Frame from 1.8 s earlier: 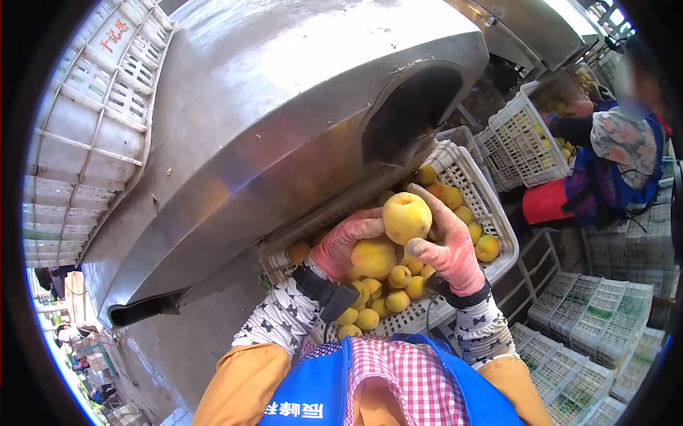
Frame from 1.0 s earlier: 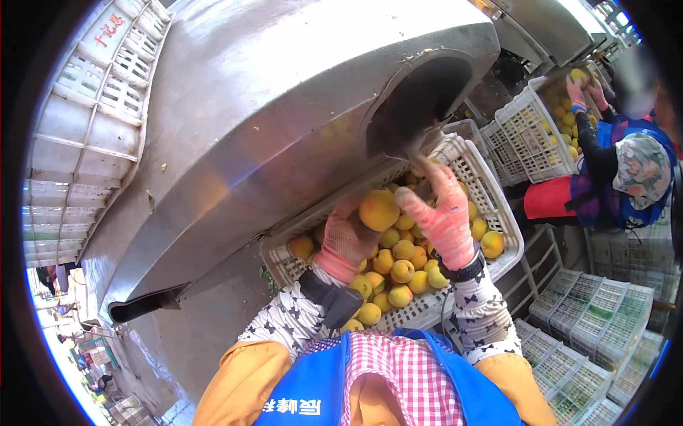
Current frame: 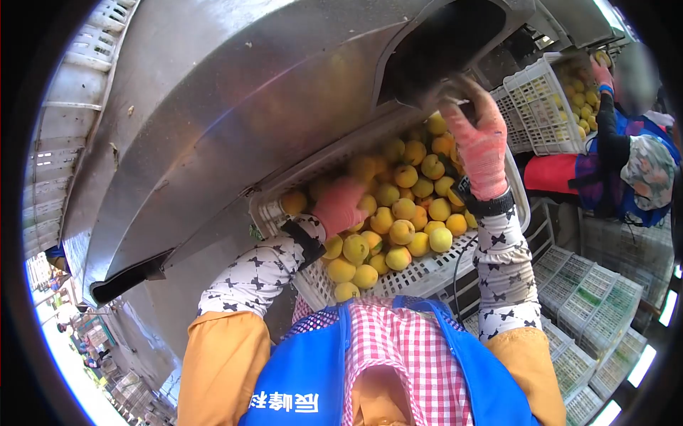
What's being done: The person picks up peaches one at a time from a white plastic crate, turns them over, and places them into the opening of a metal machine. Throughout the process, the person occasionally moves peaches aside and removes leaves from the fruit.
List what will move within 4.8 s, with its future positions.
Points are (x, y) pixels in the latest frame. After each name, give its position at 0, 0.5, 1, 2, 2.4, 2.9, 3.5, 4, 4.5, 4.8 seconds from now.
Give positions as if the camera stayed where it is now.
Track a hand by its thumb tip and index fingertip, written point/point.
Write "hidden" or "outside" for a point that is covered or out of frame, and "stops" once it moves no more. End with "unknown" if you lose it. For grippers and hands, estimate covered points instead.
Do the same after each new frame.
pale yellow peach: hidden (404, 190) (426, 174) hidden hidden hidden hidden hidden hidden hidden
yellow peach: hidden hidden (389, 165) (382, 147) (425, 162) (430, 146) hidden hidden hidden hidden
orange-yellow peach: hidden hidden (389, 212) (378, 203) (391, 212) (400, 193) (374, 195) (403, 162) (431, 145) (421, 77)
left hand: (366, 208)/(364, 186) (351, 234)/(346, 212) (372, 162)/(400, 164) (387, 168)/(386, 137) (404, 165)/(412, 145) (405, 138)/(422, 130) (374, 172)/(381, 157) (384, 145)/(401, 138) (408, 137)/(416, 119) (370, 161)/(376, 150)
right hand: (429, 114)/(443, 84) (407, 194)/(402, 180) (458, 158)/(424, 149) (418, 141)/(431, 97) (448, 182)/(429, 131) (428, 174)/(445, 116) (397, 65)/(418, 37) (420, 197)/(436, 129) (420, 172)/(452, 107) (404, 93)/(444, 53)

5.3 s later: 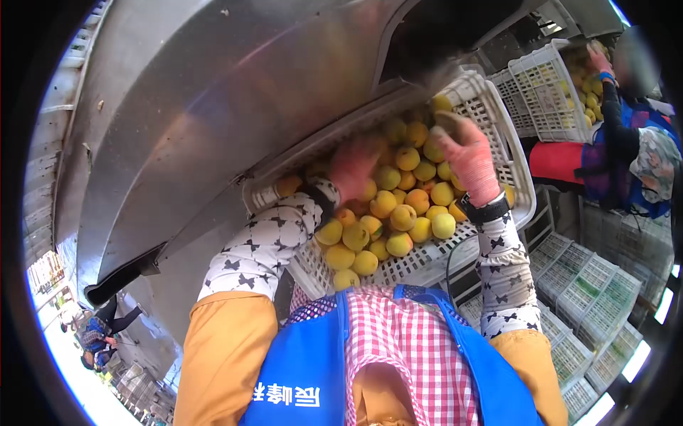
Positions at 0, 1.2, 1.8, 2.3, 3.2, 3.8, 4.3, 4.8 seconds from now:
red-blushed peach: hidden (383, 172) (388, 144) (420, 148) (422, 48) hidden hidden hidden
left hand: (369, 171)/(379, 149) (375, 135)/(395, 138) (384, 150)/(392, 131) (399, 109)/(425, 111) (380, 130)/(398, 125) (375, 175)/(368, 161) (363, 255)/(363, 225) (413, 155)/(431, 151)
right hand: (428, 139)/(436, 116) (406, 70)/(436, 37) (413, 159)/(434, 100) (421, 186)/(442, 109) (403, 62)/(438, 28) (437, 26)/(472, 7) (404, 164)/(407, 148) (448, 177)/(446, 116)

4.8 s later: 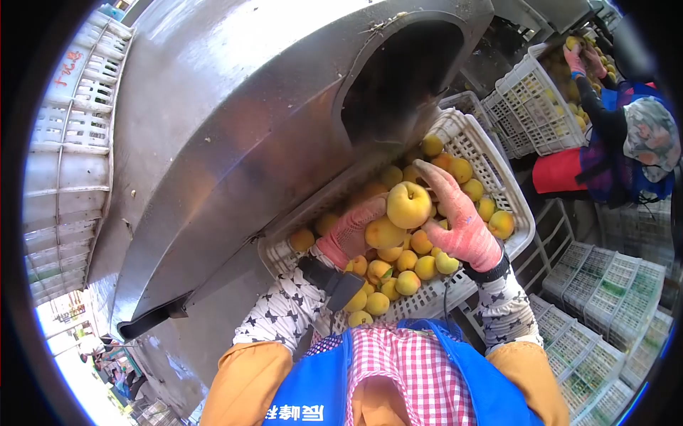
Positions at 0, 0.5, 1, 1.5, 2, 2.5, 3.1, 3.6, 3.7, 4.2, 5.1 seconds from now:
pale yellow peach: (409, 204) (387, 114) hidden hidden hidden hidden hidden hidden hidden hidden hidden
yellow peach: (384, 232) (370, 221) (367, 196) (384, 195) (389, 171) (386, 109) hidden hidden hidden hidden hidden
greenish-yellow peach: hidden hidden hidden hidden hidden hidden hidden (393, 178) (403, 179) (390, 119) hidden
left hand: (391, 208)/(411, 199) (368, 208)/(376, 192) (354, 193)/(364, 175) (356, 185)/(375, 165) (389, 181)/(386, 150) (369, 222)/(369, 205) (387, 215)/(371, 187) (399, 202)/(376, 186) (394, 203)/(373, 184) (409, 202)/(401, 175) (390, 236)/(394, 217)
right hand: (427, 222)/(415, 168) (379, 130)/(397, 90) (388, 184)/(407, 121) (397, 218)/(392, 163) (403, 205)/(412, 148) (377, 126)/(393, 85) (431, 151)/(438, 130) (392, 189)/(400, 167) (405, 191)/(407, 165) (391, 139)/(406, 88) (413, 176)/(406, 159)

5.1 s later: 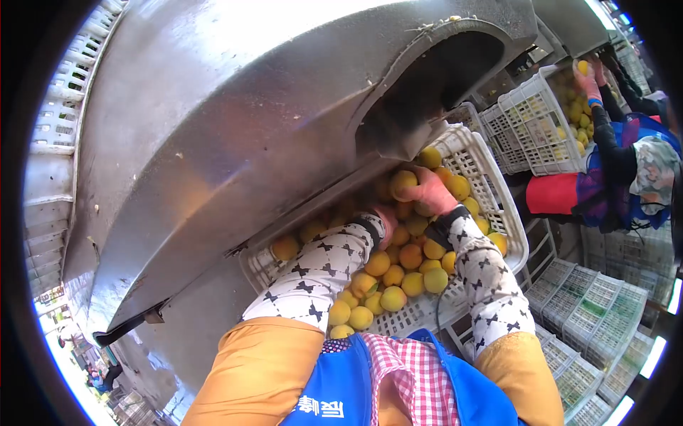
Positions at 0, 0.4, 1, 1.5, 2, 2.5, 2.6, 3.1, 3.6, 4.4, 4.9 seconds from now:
yellow peach: (403, 184) (457, 226) (438, 231) (400, 127) hidden hidden hidden hidden hidden hidden hidden
orange-yellow peach: hidden hidden (389, 273) (371, 238) (392, 221) (417, 156) (408, 140) hidden hidden hidden hidden
yellow peach: hidden hidden hidden hidden hidden hidden hidden hidden (378, 195) (404, 133) hidden
yellow peach: hidden hidden hidden hidden hidden hidden hidden hidden (362, 232) (368, 238) (369, 215)
left hand: (379, 249)/(383, 229) (382, 240)/(380, 220) (404, 235)/(420, 206) (376, 228)/(378, 204) (372, 216)/(385, 196) (378, 168)/(411, 160) (378, 192)/(398, 183) (393, 252)/(389, 222) (366, 213)/(366, 205) (371, 219)/(374, 198) (356, 212)/(364, 194)
right hand: (411, 191)/(403, 171) (488, 242)/(451, 189) (424, 263)/(462, 188) (377, 137)/(412, 81) (389, 253)/(412, 186) (395, 191)/(437, 118) (390, 167)/(439, 105) (425, 179)/(427, 159) (379, 206)/(379, 181) (393, 145)/(426, 107) (380, 247)/(391, 179)

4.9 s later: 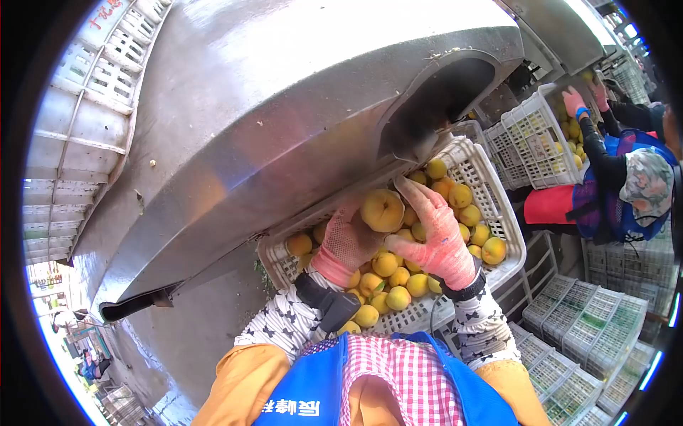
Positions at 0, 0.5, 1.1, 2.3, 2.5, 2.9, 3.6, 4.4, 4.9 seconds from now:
yellow peach: (382, 210) (412, 139) hidden hidden hidden hidden hidden hidden hidden
yellow peach: hidden hidden (428, 205) (409, 105) hidden hidden hidden hidden hidden
golden peach: hidden hidden hidden (376, 195) (386, 194) (417, 215) hidden hidden hidden
golden peach: hidden hidden hidden (372, 235) (378, 238) (380, 237) (373, 229) (411, 136) hidden
left hand: (371, 206)/(379, 192) (393, 226)/(386, 210) (359, 261)/(368, 239) (356, 196)/(383, 201) (375, 199)/(395, 191) (411, 203)/(423, 189) (363, 207)/(374, 201) (380, 201)/(389, 196) (382, 249)/(380, 223)
right hand: (392, 232)/(404, 175) (400, 154)/(430, 111) (433, 207)/(430, 188) (393, 138)/(428, 95) (404, 204)/(422, 157) (419, 241)/(414, 184) (395, 120)/(421, 91) (401, 149)/(426, 114) (429, 179)/(432, 164)

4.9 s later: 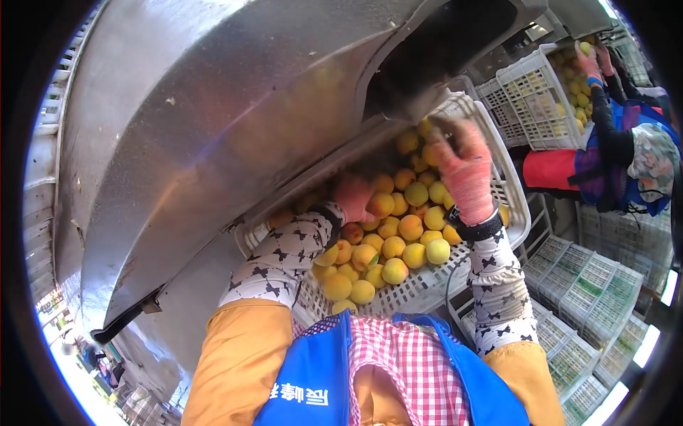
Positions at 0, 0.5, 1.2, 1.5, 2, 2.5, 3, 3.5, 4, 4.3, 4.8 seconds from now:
golden peach: hidden hidden (392, 197) (429, 179) (402, 84) hidden hidden hidden hidden hidden hidden
golden peach: hidden (377, 219) (367, 236) (385, 219) (363, 211) (371, 179) (403, 89) hidden hidden hidden hidden
greenish-yellow peach: hidden hidden hidden hidden hidden hidden hidden hidden (409, 194) (437, 181) (436, 185)
yellow peach: hidden hidden hidden hidden hidden hidden hidden hidden hidden (377, 187) (379, 170)
red-blushed peach: hidden hidden hidden hidden hidden hidden hidden hidden hidden (355, 209) (388, 229)
left hand: (373, 218)/(369, 189) (373, 231)/(374, 206) (370, 198)/(389, 188) (400, 190)/(415, 168) (350, 178)/(374, 173) (348, 171)/(374, 151) (369, 168)/(386, 167) (362, 212)/(362, 186) (354, 219)/(355, 197) (374, 201)/(372, 195) (335, 153)/(404, 152)
right hand: (426, 142)/(430, 124) (388, 195)/(378, 176) (392, 226)/(396, 162) (417, 215)/(444, 146) (390, 100)/(424, 48) (401, 190)/(426, 123) (389, 109)/(426, 55) (437, 92)/(455, 64) (413, 206)/(410, 181) (455, 172)/(428, 169) (420, 207)/(460, 141)

